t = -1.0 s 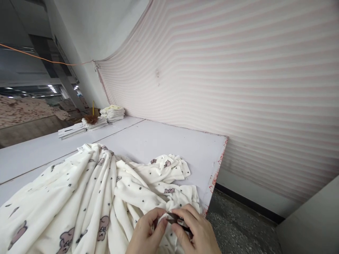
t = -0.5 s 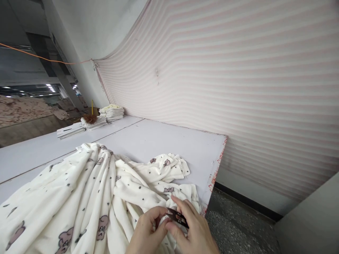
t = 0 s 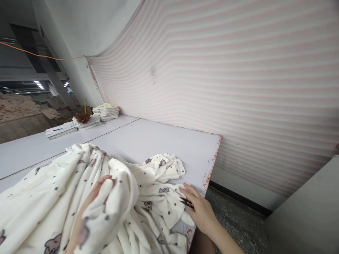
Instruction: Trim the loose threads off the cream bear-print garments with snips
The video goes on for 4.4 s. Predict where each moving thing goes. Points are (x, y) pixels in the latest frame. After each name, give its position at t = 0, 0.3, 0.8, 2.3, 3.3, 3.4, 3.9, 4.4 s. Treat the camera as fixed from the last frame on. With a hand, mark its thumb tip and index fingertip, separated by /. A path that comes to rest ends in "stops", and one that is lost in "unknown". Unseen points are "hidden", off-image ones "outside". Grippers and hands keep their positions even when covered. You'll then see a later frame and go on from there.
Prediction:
dark metal thread snips: (187, 202) (186, 202) (179, 216) (173, 214) (177, 216) (179, 216) (178, 221) (191, 201)
cream bear-print garment: (124, 205) (133, 201) (128, 207) (127, 203) (128, 205) (128, 205) (129, 204) (126, 207)
left hand: (110, 184)/(108, 178) (161, 225)/(165, 212) (158, 218)/(164, 210) (158, 210)/(160, 212) (161, 211)/(165, 211) (162, 213)/(166, 211) (160, 226)/(165, 229) (93, 187)/(99, 190)
right hand: (191, 206)/(180, 189) (184, 202)/(178, 203) (174, 211)/(166, 212) (164, 211)/(159, 208) (167, 212)/(163, 213) (169, 210)/(166, 212) (167, 225)/(167, 224) (197, 206)/(187, 195)

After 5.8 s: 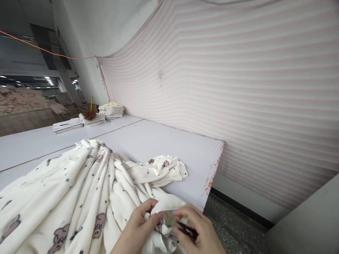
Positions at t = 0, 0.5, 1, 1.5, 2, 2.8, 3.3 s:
dark metal thread snips: (186, 230) (182, 225) (182, 227) (186, 227) (186, 222) (180, 205) (176, 206)
cream bear-print garment: (130, 205) (129, 203) (129, 202) (130, 202) (130, 200) (133, 190) (133, 188)
left hand: (165, 209)/(164, 212) (160, 222)/(160, 224) (155, 222)/(162, 221) (155, 224)/(162, 225) (163, 214)/(164, 215) (164, 199)/(164, 203) (161, 197)/(162, 203)
right hand: (179, 227)/(172, 217) (170, 221)/(168, 214) (177, 228)/(171, 217) (178, 228)/(172, 221) (175, 221)/(172, 218) (170, 204)/(168, 200) (167, 203)/(163, 202)

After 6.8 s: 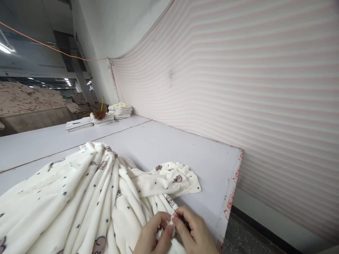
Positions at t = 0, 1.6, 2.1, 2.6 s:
dark metal thread snips: (183, 221) (196, 218) (194, 211) (191, 213)
cream bear-print garment: (137, 206) (144, 197) (144, 199) (144, 200)
right hand: (174, 216)/(174, 224) (185, 213)/(182, 208) (189, 210)/(185, 207) (184, 215)/(182, 212)

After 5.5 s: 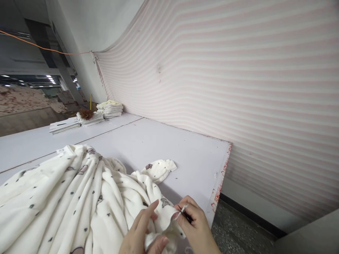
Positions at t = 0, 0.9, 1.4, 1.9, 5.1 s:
dark metal thread snips: (185, 215) (185, 242) (177, 232) (168, 224) (173, 162)
cream bear-print garment: (130, 203) (126, 209) (124, 205) (124, 204) (127, 194)
left hand: (163, 231)/(159, 206) (147, 245)/(149, 253) (152, 225)/(155, 224) (157, 225)/(160, 222) unknown
right hand: (175, 210)/(173, 218) (177, 244)/(173, 243) (167, 229)/(163, 220) (161, 218)/(158, 224) (170, 159)/(171, 158)

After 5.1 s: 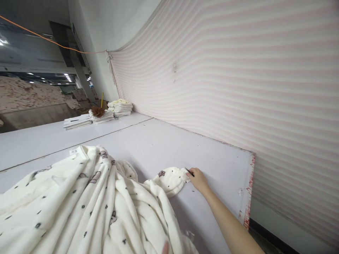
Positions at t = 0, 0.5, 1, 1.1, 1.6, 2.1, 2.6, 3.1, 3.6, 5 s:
dark metal thread snips: (190, 172) (211, 226) (222, 232) (224, 249) outside outside (194, 253) outside outside outside
cream bear-print garment: (139, 206) (142, 227) (142, 242) (142, 245) (141, 243) (139, 240) (136, 237) (137, 239) (136, 244) (137, 253)
right hand: (187, 169)/(187, 167) (202, 227)/(198, 217) (211, 226)/(211, 230) (213, 244)/(209, 242) outside/(197, 251) outside/(190, 245) (179, 250)/(178, 251) (184, 248)/(184, 252) outside outside/(190, 241)

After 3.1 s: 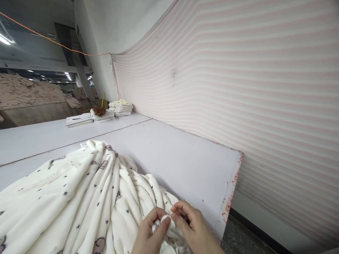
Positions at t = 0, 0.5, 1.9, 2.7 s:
dark metal thread snips: (183, 217) (183, 224) (184, 221) (188, 216)
cream bear-print garment: (138, 206) (137, 209) (138, 215) (138, 212)
left hand: (169, 214)/(168, 223) (167, 211)/(168, 226) (171, 217)/(173, 216) (172, 218)/(173, 218)
right hand: (173, 211)/(173, 215) (179, 231)/(173, 220) (183, 223)/(178, 211) (180, 218)/(175, 209)

